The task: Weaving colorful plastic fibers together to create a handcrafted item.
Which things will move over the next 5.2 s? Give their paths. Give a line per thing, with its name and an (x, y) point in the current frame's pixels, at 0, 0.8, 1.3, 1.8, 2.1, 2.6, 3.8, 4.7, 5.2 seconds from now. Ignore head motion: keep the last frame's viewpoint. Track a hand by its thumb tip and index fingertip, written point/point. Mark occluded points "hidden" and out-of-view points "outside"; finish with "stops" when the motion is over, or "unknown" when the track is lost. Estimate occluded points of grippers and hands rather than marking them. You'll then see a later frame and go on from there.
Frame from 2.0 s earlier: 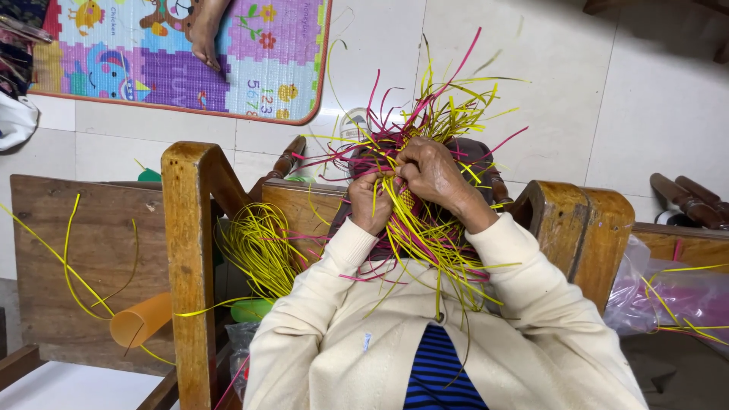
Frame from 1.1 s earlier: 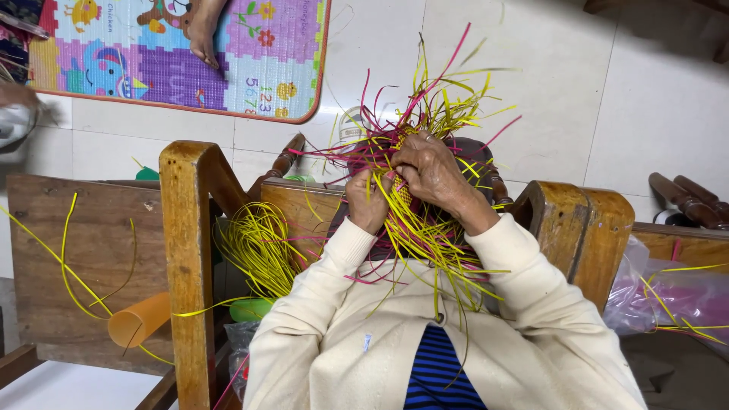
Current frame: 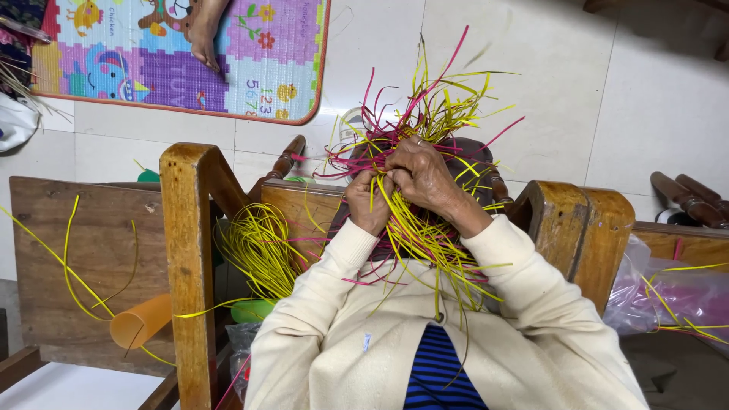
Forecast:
left hand: (388, 176)/(388, 175) (391, 160)/(383, 171) (394, 152)/(387, 162) (381, 171)/(381, 177) (368, 173)/(373, 181) (376, 177)/(383, 177) (372, 176)/(378, 179) (378, 173)/(383, 173) (376, 173)/(379, 173)
right hand: (388, 173)/(387, 170) (378, 200)/(374, 202) (353, 254)/(356, 253) (351, 251)/(357, 248) (352, 248)/(353, 242) (402, 181)/(387, 171) (384, 185)/(394, 199) (377, 182)/(380, 181) (380, 166)/(376, 166)

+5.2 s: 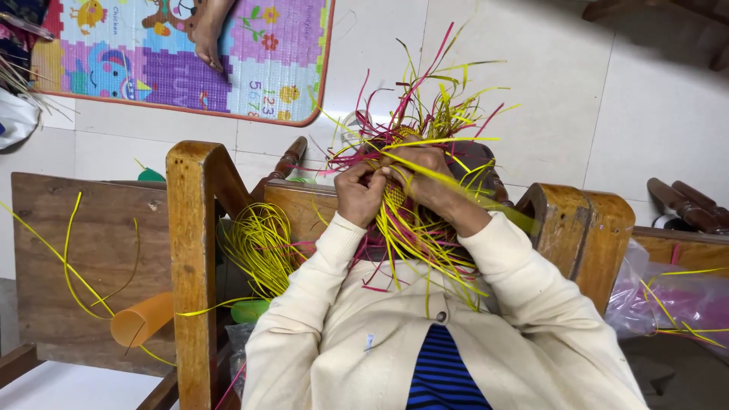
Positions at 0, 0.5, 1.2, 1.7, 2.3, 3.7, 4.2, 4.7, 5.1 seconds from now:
left hand: (379, 174)/(383, 174) (384, 172)/(388, 176) (388, 173)/(392, 168) (388, 170)/(393, 171) (390, 170)/(397, 165) (389, 170)/(392, 174) (389, 169)/(391, 165) (390, 173)/(396, 168) (402, 178)/(405, 170)
right hand: (385, 167)/(381, 167) (389, 184)/(391, 182) (393, 166)/(391, 165) (398, 168)/(397, 167) (398, 169)/(392, 163) (390, 167)/(388, 157) (400, 165)/(392, 159) (387, 171)/(386, 168) (394, 153)/(393, 155)

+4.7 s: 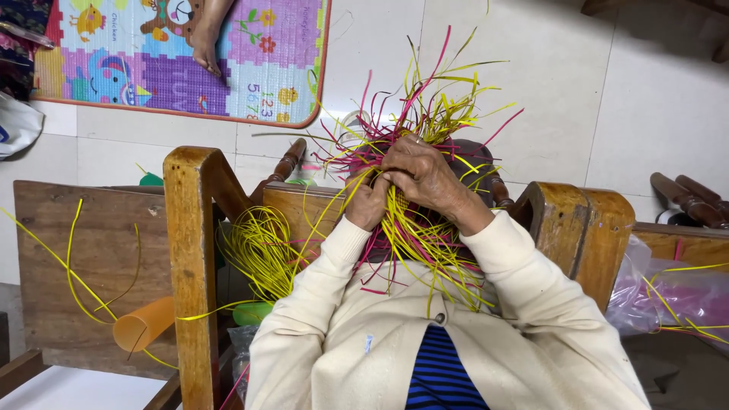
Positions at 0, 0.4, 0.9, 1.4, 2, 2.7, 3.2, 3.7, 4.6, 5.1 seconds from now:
left hand: (387, 174)/(393, 168) (399, 179)/(401, 171) (398, 179)/(400, 176) (387, 177)/(386, 171) (386, 174)/(387, 174) (383, 172)/(384, 171) (387, 173)/(383, 182) (388, 172)/(383, 180) (396, 181)/(392, 178) (372, 169)/(375, 169)
right hand: (383, 173)/(381, 170) (390, 154)/(389, 157) (385, 148)/(384, 151) (391, 173)/(392, 171) (394, 180)/(395, 180) (396, 238)/(403, 243) (405, 209)/(404, 217) (393, 178)/(386, 171) (348, 262)/(347, 265) (378, 186)/(383, 165)

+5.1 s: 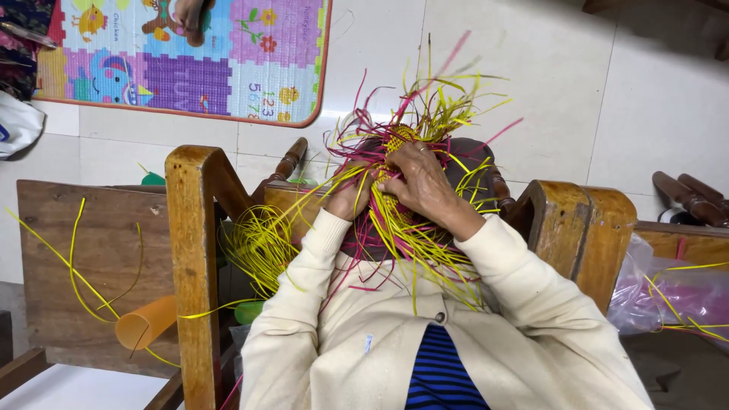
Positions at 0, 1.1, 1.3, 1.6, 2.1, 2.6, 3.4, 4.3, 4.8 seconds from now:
left hand: (373, 168)/(376, 168) (359, 183)/(354, 187) (354, 184)/(353, 189) (357, 185)/(359, 182) (366, 174)/(368, 180) (371, 177)/(370, 182) (368, 169)/(366, 177) (340, 191)/(341, 189) (365, 178)/(366, 182)
right hand: (379, 185)/(384, 164) (369, 194)/(364, 185) (369, 194)/(363, 179) (371, 194)/(360, 178) (384, 188)/(368, 165) (379, 191)/(367, 166) (378, 191)/(370, 175) (373, 191)/(363, 168) (381, 194)/(365, 167)

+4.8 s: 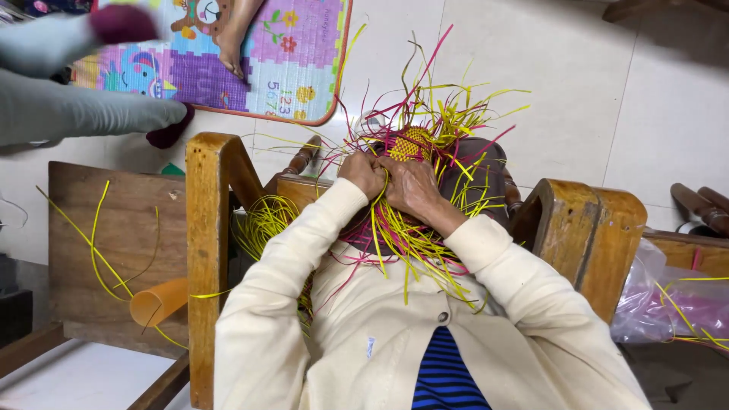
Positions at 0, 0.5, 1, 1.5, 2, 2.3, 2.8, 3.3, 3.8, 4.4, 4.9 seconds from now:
yellow and pink woven plastic basket: (406, 175) (404, 175) (404, 175) (404, 172) (392, 174) (389, 171) (402, 171) (405, 174) (404, 166) (408, 166) (410, 168)
left hand: (376, 170)/(377, 175) (344, 186)/(344, 190) (367, 172)/(369, 171) (371, 170)/(371, 171) (355, 175)/(359, 178) (348, 176)/(352, 177) (368, 172)/(372, 170) (377, 172)/(383, 169) (379, 169)/(381, 170) (383, 165)/(390, 165) (384, 162)/(388, 158)
right hand: (391, 184)/(377, 158) (385, 182)/(376, 159) (380, 183)/(368, 157) (383, 181)/(376, 147) (406, 148)/(402, 126) (412, 147)/(404, 129) (400, 159)/(393, 153) (376, 169)/(371, 162) (394, 173)/(399, 176) (395, 169)/(396, 177) (404, 160)/(399, 156)

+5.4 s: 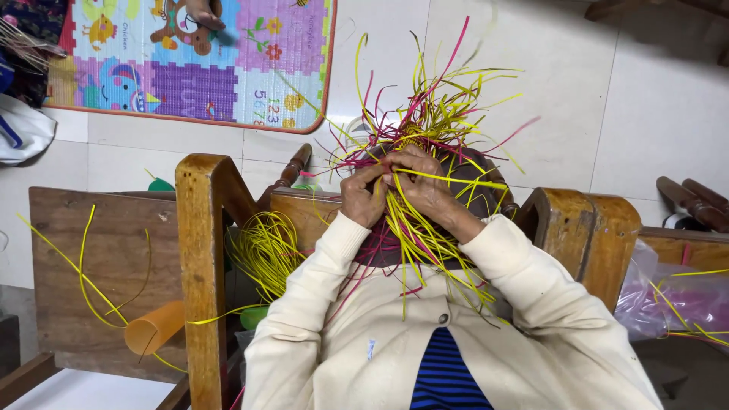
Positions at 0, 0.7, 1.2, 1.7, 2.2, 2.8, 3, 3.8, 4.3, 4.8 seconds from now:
right hand: (387, 172)/(384, 160) (391, 163)/(385, 163) (387, 172)/(379, 168) (395, 178)/(397, 184) (399, 161)/(398, 154) (394, 188)/(393, 189) (402, 182)/(402, 187) (401, 166)/(396, 162) (398, 171)/(387, 164) (401, 221)/(401, 230)

